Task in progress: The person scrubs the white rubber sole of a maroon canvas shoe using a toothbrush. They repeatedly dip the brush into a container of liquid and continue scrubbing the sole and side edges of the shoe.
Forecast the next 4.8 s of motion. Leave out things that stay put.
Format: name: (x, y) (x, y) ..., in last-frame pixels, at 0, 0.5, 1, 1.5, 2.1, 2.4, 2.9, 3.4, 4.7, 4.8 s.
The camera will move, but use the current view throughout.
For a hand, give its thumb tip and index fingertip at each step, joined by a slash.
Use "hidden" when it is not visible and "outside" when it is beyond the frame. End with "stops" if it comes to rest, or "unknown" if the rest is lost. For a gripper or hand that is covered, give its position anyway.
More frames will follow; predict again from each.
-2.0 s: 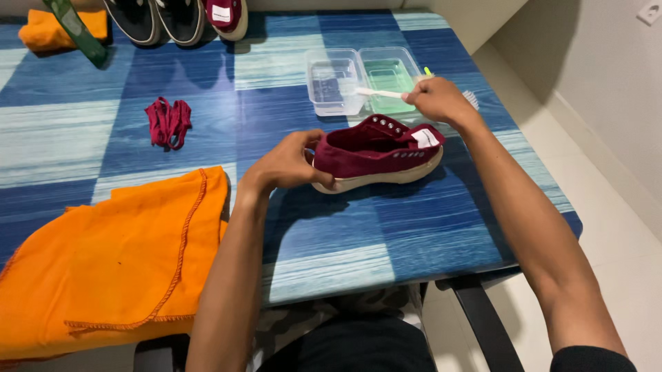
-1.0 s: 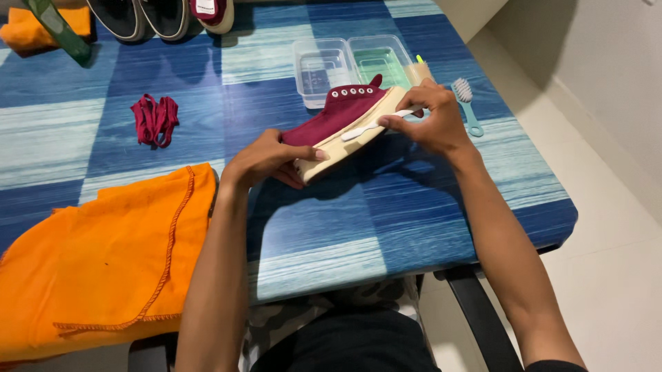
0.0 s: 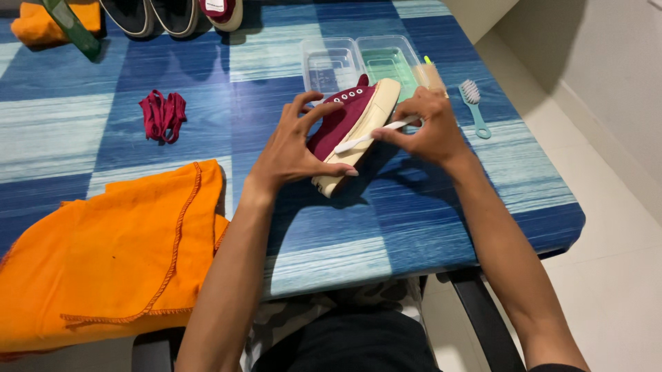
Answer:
white toothbrush: (376, 134) (384, 129) (385, 129) (387, 131) (402, 117) (377, 140) (381, 136) (387, 132) (400, 117) (404, 111)
right hand: (372, 136)/(399, 130) (380, 132)/(403, 125) (381, 131)/(404, 128) (383, 131)/(406, 130) (399, 119)/(423, 124) (374, 141)/(393, 140) (378, 144)/(395, 143) (387, 133)/(378, 117) (395, 123)/(393, 118) (398, 118)/(398, 113)

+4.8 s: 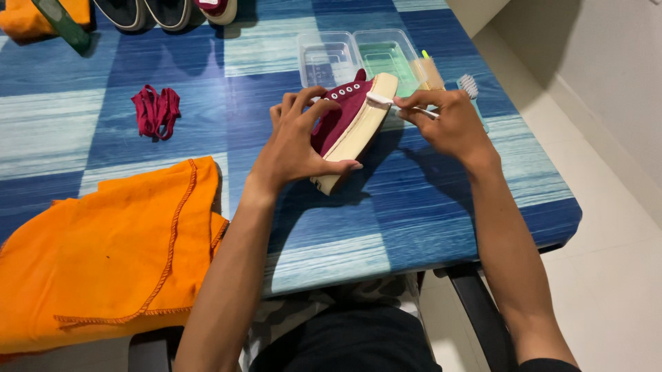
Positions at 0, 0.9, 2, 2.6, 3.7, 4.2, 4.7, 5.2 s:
white toothbrush: (403, 106) (393, 126) (402, 109) (389, 128) (386, 126) (390, 124) (387, 128) (375, 140)
right hand: (397, 113)/(397, 108) (390, 134)/(385, 128) (400, 116)/(399, 114) (387, 139)/(381, 132) (386, 133)/(380, 124) (388, 129)/(385, 123) (385, 139)/(382, 132) (373, 150)/(368, 143)

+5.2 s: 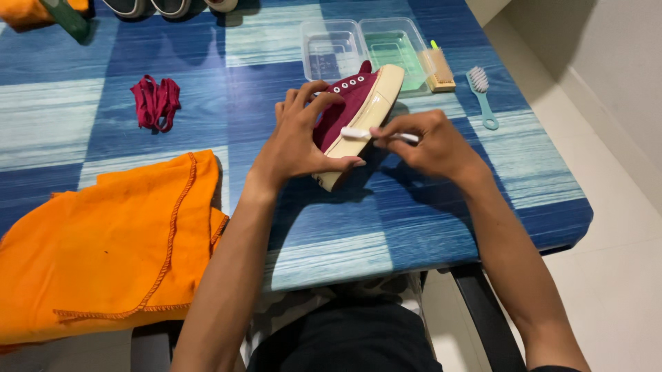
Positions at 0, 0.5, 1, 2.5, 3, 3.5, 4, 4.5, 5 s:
white toothbrush: (380, 135) (376, 139) (385, 127) (400, 131) (398, 134) (399, 137) (408, 125) (404, 128) (389, 141)
left hand: (361, 171)/(343, 105) (362, 168)/(343, 106) (362, 169)/(343, 105) (362, 168)/(343, 105) (354, 185)/(342, 106) (335, 205)/(339, 106) (351, 205)/(351, 104) (342, 116)/(352, 114) (339, 110)/(350, 111)
right hand: (377, 146)/(372, 139) (370, 147)/(369, 140) (388, 136)/(381, 130) (400, 141)/(393, 137) (394, 142)/(389, 134) (394, 146)/(391, 138) (400, 132)/(401, 129) (400, 137)/(396, 132) (388, 151)/(382, 143)

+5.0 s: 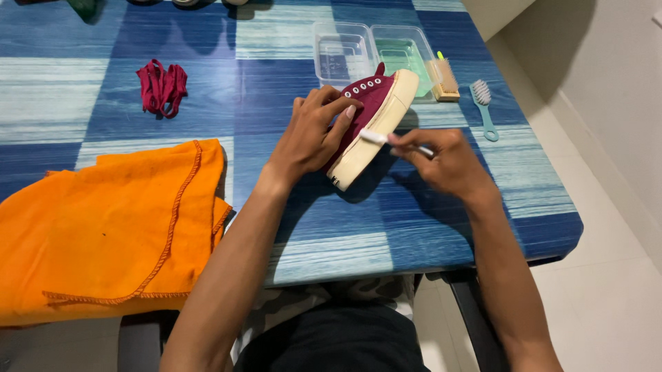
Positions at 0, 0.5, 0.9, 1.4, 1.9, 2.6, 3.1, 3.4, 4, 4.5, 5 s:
white toothbrush: (397, 144) (389, 157) (394, 145) (391, 133) (393, 135) (386, 138) (391, 135) (385, 141) (385, 128) (377, 114) (377, 113)
left hand: (352, 109)/(361, 111) (351, 111)/(362, 110) (352, 108)/(363, 111) (348, 106)/(362, 109) (346, 104)/(361, 108) (345, 104)/(361, 108) (346, 103)/(362, 106) (346, 103)/(361, 106) (348, 110)/(360, 103) (344, 109)/(357, 98) (346, 113)/(352, 96)
right hand: (395, 153)/(391, 146) (387, 164)/(381, 159) (398, 156)/(391, 150) (393, 143)/(390, 140) (394, 147)/(387, 141) (386, 148)/(382, 140) (390, 142)/(386, 137) (386, 149)/(380, 145) (391, 135)/(381, 134) (355, 125)/(376, 112) (361, 124)/(383, 117)

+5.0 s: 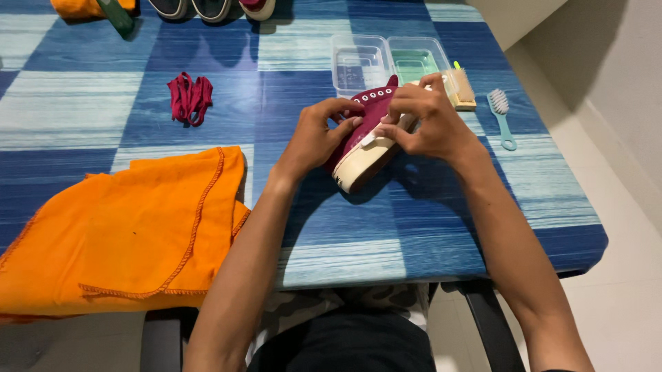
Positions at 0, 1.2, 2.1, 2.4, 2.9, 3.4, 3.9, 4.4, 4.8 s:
white toothbrush: (391, 122) (387, 124) (375, 141) (399, 123) (391, 131) (383, 143) (384, 148) (390, 144) (397, 136)
right hand: (375, 132)/(396, 125) (365, 143)/(385, 139) (350, 159)/(370, 155) (378, 136)/(399, 132) (366, 145)/(388, 143) (360, 157)/(384, 155) (359, 162)/(384, 161) (367, 162)/(390, 160) (377, 151)/(396, 150)

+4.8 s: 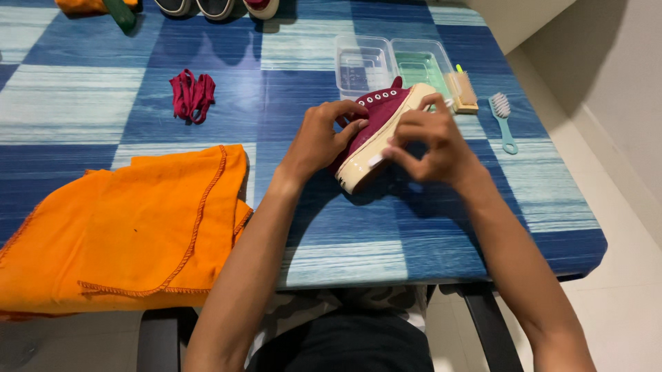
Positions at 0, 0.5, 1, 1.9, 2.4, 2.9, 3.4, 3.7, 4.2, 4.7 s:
white toothbrush: (401, 138) (407, 133) (409, 131) (370, 153) (401, 131) (423, 119) (422, 118) (408, 126) (418, 122) (420, 123)
right hand: (381, 153)/(400, 152) (387, 145)/(405, 146) (390, 141)/(408, 143) (345, 162)/(367, 167) (373, 141)/(393, 144) (396, 124)/(414, 129) (390, 120)/(412, 126) (380, 134)/(402, 138) (389, 129)/(409, 130) (393, 128)/(411, 129)

